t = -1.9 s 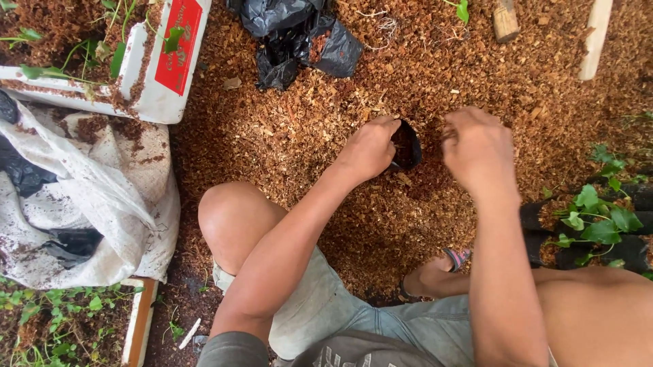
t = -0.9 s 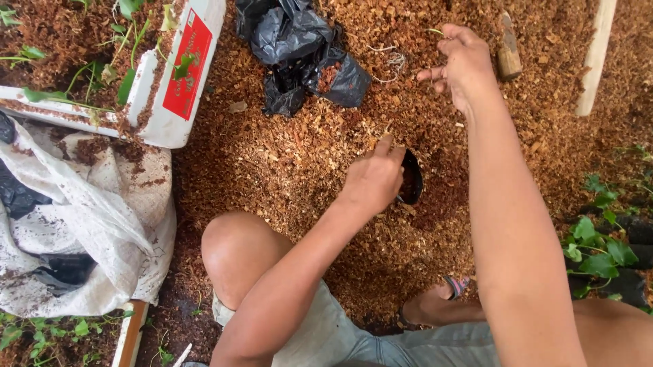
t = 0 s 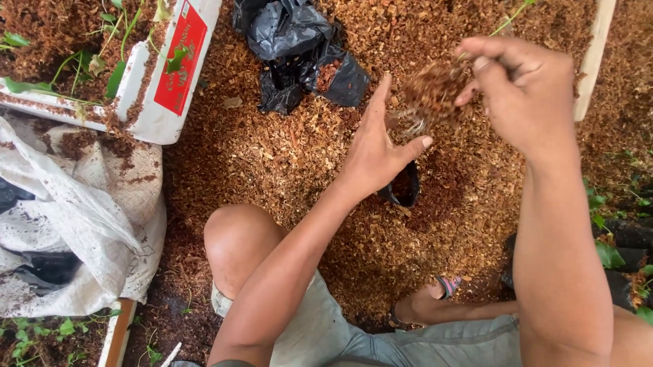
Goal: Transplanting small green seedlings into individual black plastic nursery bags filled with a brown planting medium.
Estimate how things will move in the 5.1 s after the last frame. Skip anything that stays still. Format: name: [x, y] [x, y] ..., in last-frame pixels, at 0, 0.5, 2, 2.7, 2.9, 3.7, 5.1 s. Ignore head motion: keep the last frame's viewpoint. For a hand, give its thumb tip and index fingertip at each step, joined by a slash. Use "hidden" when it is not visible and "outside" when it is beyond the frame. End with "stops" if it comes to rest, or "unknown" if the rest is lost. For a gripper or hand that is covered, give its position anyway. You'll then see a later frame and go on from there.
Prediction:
green seedling with root ball: [441, 84] [408, 99] [415, 106] [412, 108] [417, 114] [408, 118] [472, 135]
left hand: [427, 142]/[385, 77] [385, 105]/[396, 96] [388, 113]/[385, 69] [391, 120]/[397, 90] [409, 120]/[400, 99] [411, 139]/[406, 91] [388, 163]/[395, 145]
right hand: [483, 59]/[462, 53] [412, 123]/[425, 76] [411, 130]/[421, 102] [417, 129]/[425, 106] [421, 127]/[415, 103] [430, 111]/[425, 106] [501, 128]/[497, 116]

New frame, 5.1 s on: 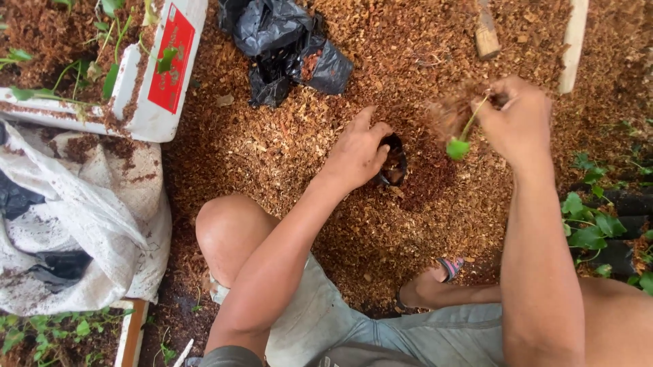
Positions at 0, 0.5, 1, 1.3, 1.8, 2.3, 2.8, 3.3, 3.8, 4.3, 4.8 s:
green seedling with root ball: [458, 117] [409, 150] [395, 180] [389, 185] [393, 189] [413, 186] [408, 156] [398, 143] [405, 149] [403, 144] [399, 142]
small black plastic nursery bag: [391, 161] [393, 157] [395, 153] [396, 152] [399, 158] [403, 157] [403, 173] [401, 164] [393, 166] [401, 166] [392, 170]
left hand: [379, 149]/[386, 132] [371, 168]/[382, 150] [373, 163]/[383, 148] [378, 169]/[387, 149] [384, 188]/[389, 157] [393, 172]/[395, 157] [395, 159]/[394, 154] [387, 159]/[386, 152] [384, 158]/[387, 150] [388, 154]/[389, 150] [385, 151]/[386, 147]
right hand: [486, 110]/[482, 98] [419, 145]/[414, 134] [404, 169]/[404, 160] [398, 171]/[399, 164] [396, 163]/[401, 159] [401, 166]/[399, 164] [408, 169]/[404, 161] [399, 167]/[399, 158] [392, 164]/[395, 151] [415, 178]/[421, 150] [416, 155]/[412, 143]

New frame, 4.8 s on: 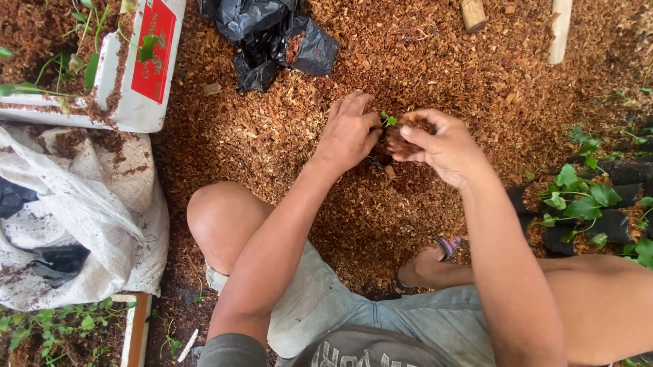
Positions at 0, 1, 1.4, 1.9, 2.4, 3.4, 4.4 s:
green seedling with root ball: [389, 121] [391, 128] [391, 130] [396, 155] [394, 159] [384, 122] [385, 128]
small black plastic nursery bag: [381, 149] [384, 145] [390, 144] [385, 134] [384, 148] [384, 145] [382, 142]
left hand: [374, 132]/[375, 127] [375, 136]/[375, 134] [374, 137]/[375, 133] [376, 139]/[378, 142] [378, 139]/[376, 142] [369, 135]/[370, 130] [374, 149]/[370, 124]
right hand: [405, 133]/[400, 121] [387, 156]/[384, 149] [412, 141]/[412, 122] [422, 141]/[414, 126] [369, 111]/[360, 118] [404, 141]/[400, 129] [391, 138]/[384, 132]

